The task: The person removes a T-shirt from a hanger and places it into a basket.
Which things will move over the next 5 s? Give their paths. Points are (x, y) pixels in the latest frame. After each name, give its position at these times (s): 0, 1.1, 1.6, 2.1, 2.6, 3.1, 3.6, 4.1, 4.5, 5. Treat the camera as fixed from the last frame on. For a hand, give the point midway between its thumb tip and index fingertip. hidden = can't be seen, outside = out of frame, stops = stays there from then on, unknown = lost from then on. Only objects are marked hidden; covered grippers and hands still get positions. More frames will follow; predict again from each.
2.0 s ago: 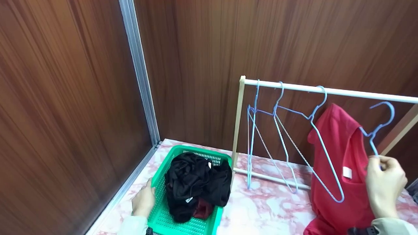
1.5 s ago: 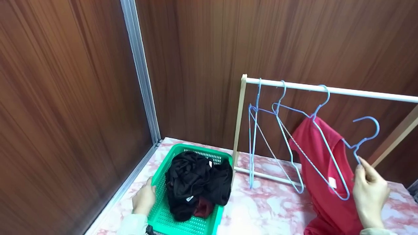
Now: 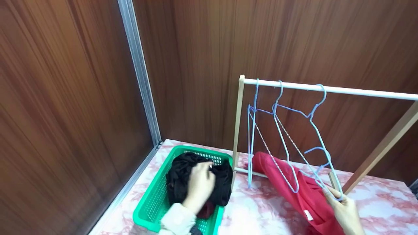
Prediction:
red T-shirt: hidden (298, 203) (291, 203) (291, 210) (291, 213) (289, 213) (292, 209) stops
blue wire hanger: hidden (306, 199) (301, 203) (302, 204) (302, 203) (302, 202) (308, 204) (315, 203) (311, 202) (304, 203)

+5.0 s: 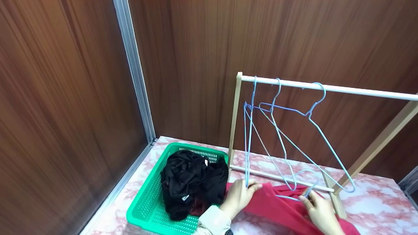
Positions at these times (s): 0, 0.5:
left hand: (265, 184) (249, 175)

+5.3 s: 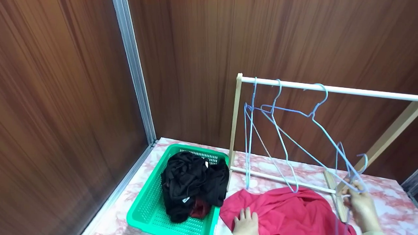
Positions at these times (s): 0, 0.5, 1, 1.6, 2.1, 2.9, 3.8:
red T-shirt: (285, 212) (287, 213) (288, 214) (258, 204) (218, 181) (181, 163) (167, 164)
blue wire hanger: (346, 193) (360, 181) (349, 179) (359, 175) (357, 161) (367, 145) (360, 146)
left hand: (259, 218) (272, 223) (267, 215) (223, 170) (182, 151) (130, 133) (108, 135)
right hand: (349, 181) (368, 169) (362, 170) (369, 164) (373, 147) (384, 137) (375, 131)

